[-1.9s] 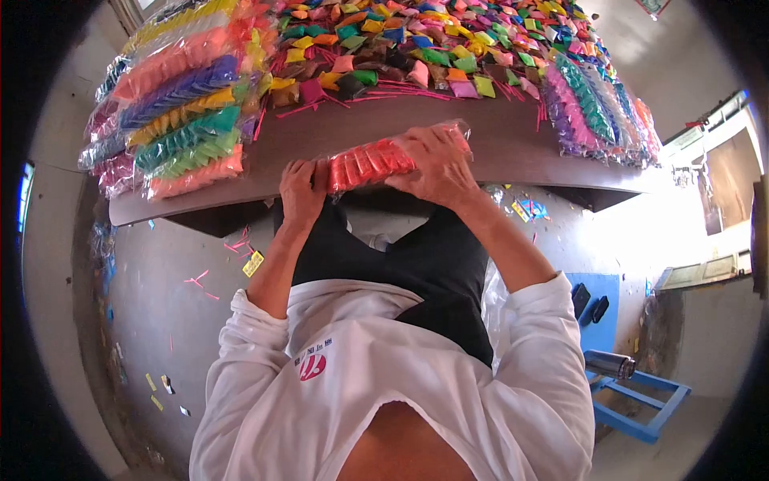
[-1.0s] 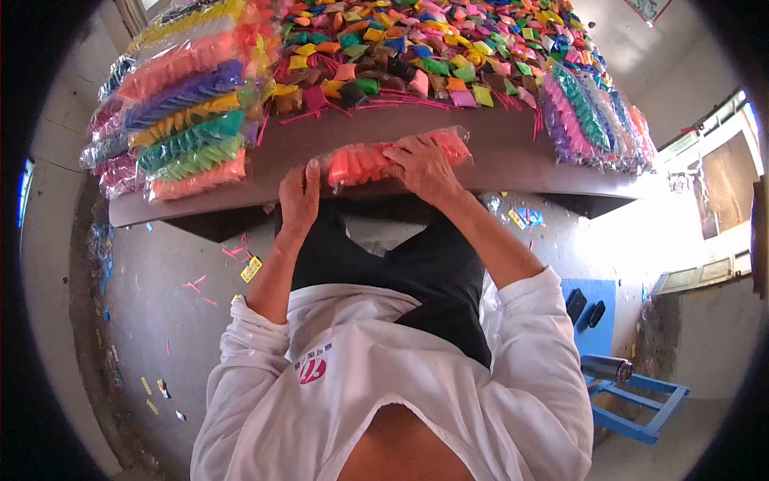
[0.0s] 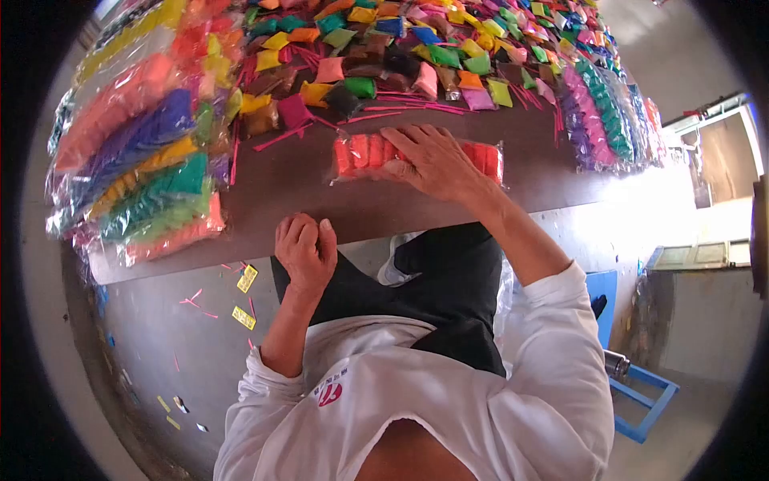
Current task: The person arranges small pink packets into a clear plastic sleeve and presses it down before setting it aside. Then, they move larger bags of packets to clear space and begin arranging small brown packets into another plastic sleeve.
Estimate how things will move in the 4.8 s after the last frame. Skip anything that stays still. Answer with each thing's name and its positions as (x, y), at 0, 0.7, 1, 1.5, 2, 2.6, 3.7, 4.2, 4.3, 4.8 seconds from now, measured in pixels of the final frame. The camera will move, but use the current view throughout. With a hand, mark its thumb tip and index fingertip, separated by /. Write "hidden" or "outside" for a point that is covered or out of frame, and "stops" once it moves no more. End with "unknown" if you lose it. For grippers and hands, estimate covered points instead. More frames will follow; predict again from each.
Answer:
clear sleeve of coral-pink packets: (417, 160) (420, 159) (420, 142) (421, 152) (422, 149) (435, 156) (647, 176) (682, 185) (682, 176) (688, 148)
left hand: (322, 221)/(318, 232) (325, 220)/(320, 231) (326, 222)/(320, 232) (326, 220)/(319, 232) (328, 220)/(320, 232) (329, 219)/(321, 232) (546, 179)/(536, 177) (542, 170)/(539, 169) (538, 171)/(536, 170) (534, 173)/(533, 170)
right hand: (386, 171)/(390, 131) (407, 182)/(392, 137) (424, 164)/(406, 120) (409, 175)/(398, 128) (409, 180)/(406, 114) (402, 182)/(399, 128) (661, 178)/(644, 154) (690, 166)/(687, 170) (688, 160)/(689, 165) (686, 131)/(693, 131)

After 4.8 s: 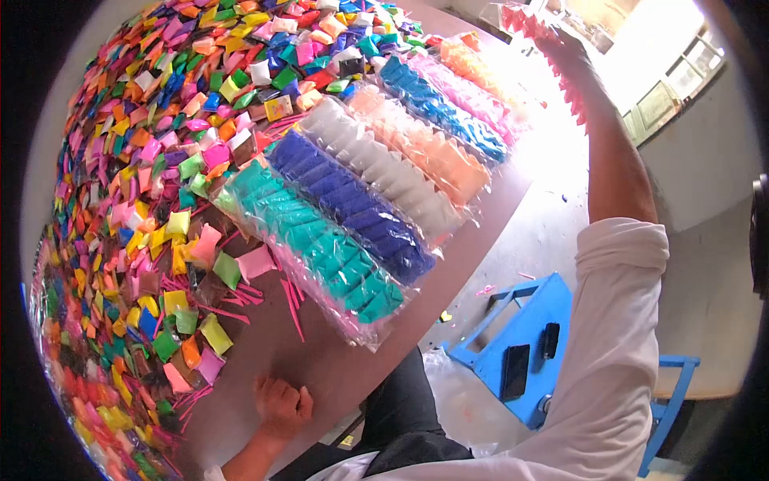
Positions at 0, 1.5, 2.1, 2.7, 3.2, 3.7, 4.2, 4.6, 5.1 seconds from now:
clear sleeve of coral-pink packets: (555, 58) (500, 72) stops
left hand: (302, 392)/(294, 399) (304, 389)/(297, 399) (276, 454)/(271, 457) (190, 457)/(190, 460) stops
right hand: (533, 39)/(545, 25) (396, 364)/(402, 365) (337, 355)/(347, 357) (319, 359)/(341, 358) (327, 355)/(347, 352) (336, 352)/(349, 349) unknown

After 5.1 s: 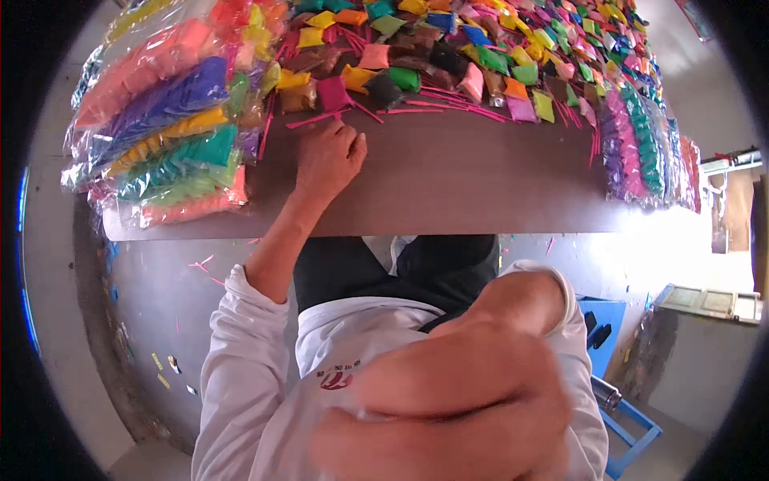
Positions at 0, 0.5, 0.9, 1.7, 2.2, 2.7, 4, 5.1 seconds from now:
small brown packet: hidden hidden hidden (355, 67) (362, 117) (364, 124) (369, 129) (375, 137)
left hand: (359, 138)/(348, 145) (358, 141)/(349, 144) (360, 138)/(350, 139) (342, 119)/(336, 140) (368, 126)/(363, 125) (364, 131)/(353, 139) (365, 136)/(358, 138) (380, 148)/(369, 146)
right hand: outside (340, 66)/(326, 39) (321, 66)/(310, 50) (379, 55)/(370, 62) (385, 118)/(377, 118) (384, 111)/(379, 111) (378, 128)/(377, 120) (374, 140)/(368, 132)

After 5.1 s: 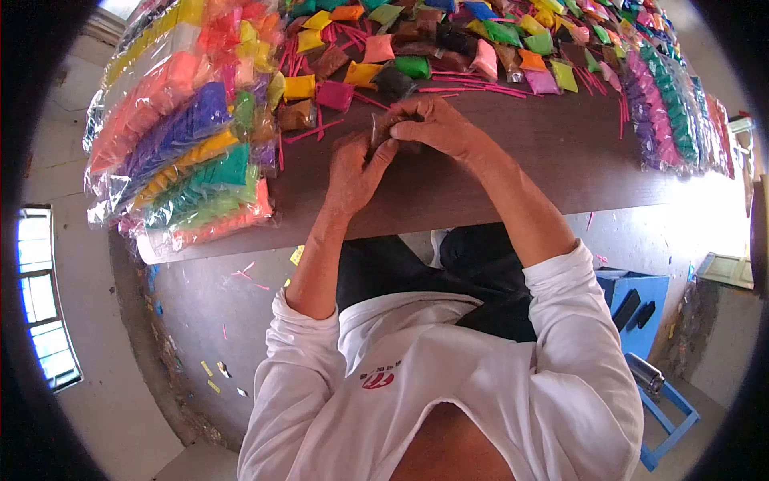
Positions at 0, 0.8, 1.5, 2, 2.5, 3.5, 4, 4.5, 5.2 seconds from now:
small brown packet: (389, 132) (385, 139) (391, 137) (389, 134) (391, 107) (299, 169) (289, 170) (283, 171) (289, 170)
left hand: (396, 143)/(386, 142) (402, 143)/(395, 143) (400, 142)/(393, 145) (372, 130)/(376, 147) (390, 142)/(385, 152) (406, 160)/(395, 155) (402, 158)/(389, 159) (402, 160)/(397, 155) (405, 160)/(396, 156)
right hand: (388, 137)/(382, 129) (388, 132)/(386, 123) (389, 128)/(382, 123) (392, 131)/(385, 126) (405, 102)/(399, 98) (302, 163)/(305, 140) (297, 174)/(297, 157) (297, 166)/(296, 158) (293, 24)/(302, 15)

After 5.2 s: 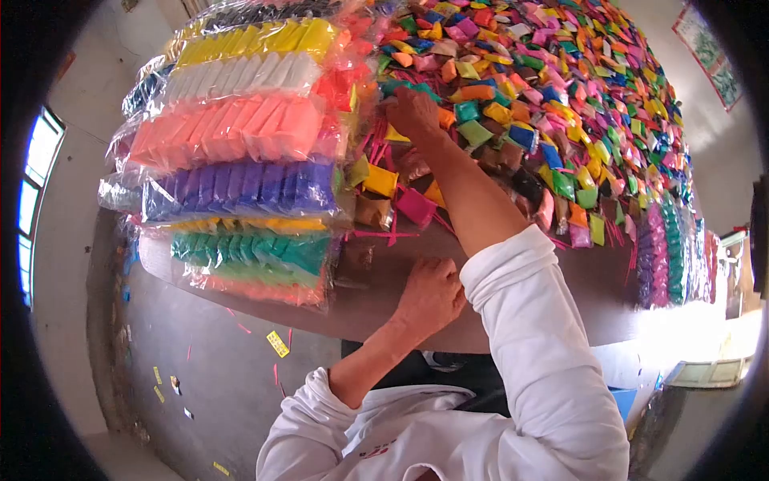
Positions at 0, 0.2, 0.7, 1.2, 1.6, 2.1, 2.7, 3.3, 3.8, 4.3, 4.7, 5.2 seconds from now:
small reddish-brown packet: hidden (384, 118) (457, 142) (475, 265) (469, 271) (466, 272) (442, 255) (390, 269) (390, 268) (544, 268) stops
small brown packet: hidden hidden hidden (495, 181) (495, 181) (495, 181) (495, 181) (495, 181) (495, 181) (495, 181) (491, 177) (510, 244)
left hand: (465, 290)/(456, 283) (467, 287)/(461, 278) (456, 267)/(449, 277) (483, 284)/(464, 280) (476, 291)/(463, 285) (477, 293)/(462, 286) (466, 290)/(460, 286) (468, 295)/(474, 273) (471, 298)/(474, 278) (472, 294)/(462, 291) (470, 294)/(462, 293) (473, 286)/(456, 290)
right hand: (389, 104)/(398, 97) (383, 103)/(396, 97) (481, 123)/(468, 131) (489, 259)/(476, 259) (479, 274)/(469, 274) (477, 272)/(465, 269) (458, 243)/(454, 228) (396, 268)/(399, 238) (393, 268)/(396, 243) (551, 246)/(555, 236) (501, 192)/(504, 185) (518, 252)/(510, 245)

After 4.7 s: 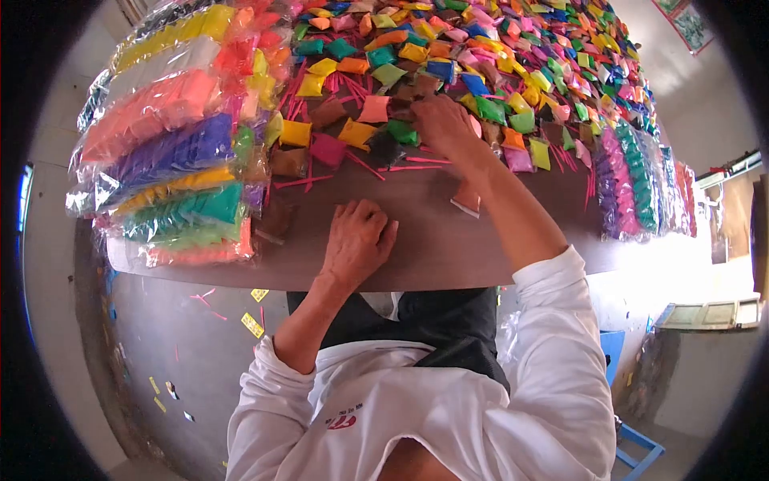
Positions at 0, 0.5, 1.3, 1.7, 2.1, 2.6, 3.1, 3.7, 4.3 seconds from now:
small brown packet: (405, 111) (418, 165) (391, 227) (397, 226) (398, 217) (396, 213) (324, 203) (305, 220) hidden
left hand: (391, 227)/(381, 226) (385, 214)/(372, 223) (379, 212)/(375, 221) (391, 224)/(381, 225) (397, 232)/(388, 227) (394, 230)/(381, 231) (392, 239)/(389, 228) (396, 238)/(389, 225) (399, 236)/(384, 236)
right hand: (418, 123)/(420, 116) (428, 172)/(419, 167) (390, 215)/(385, 214) (390, 206)/(384, 202) (398, 209)/(392, 198) (401, 215)/(394, 211) (328, 193)/(336, 173) (309, 209)/(315, 184) (285, 204)/(280, 185)

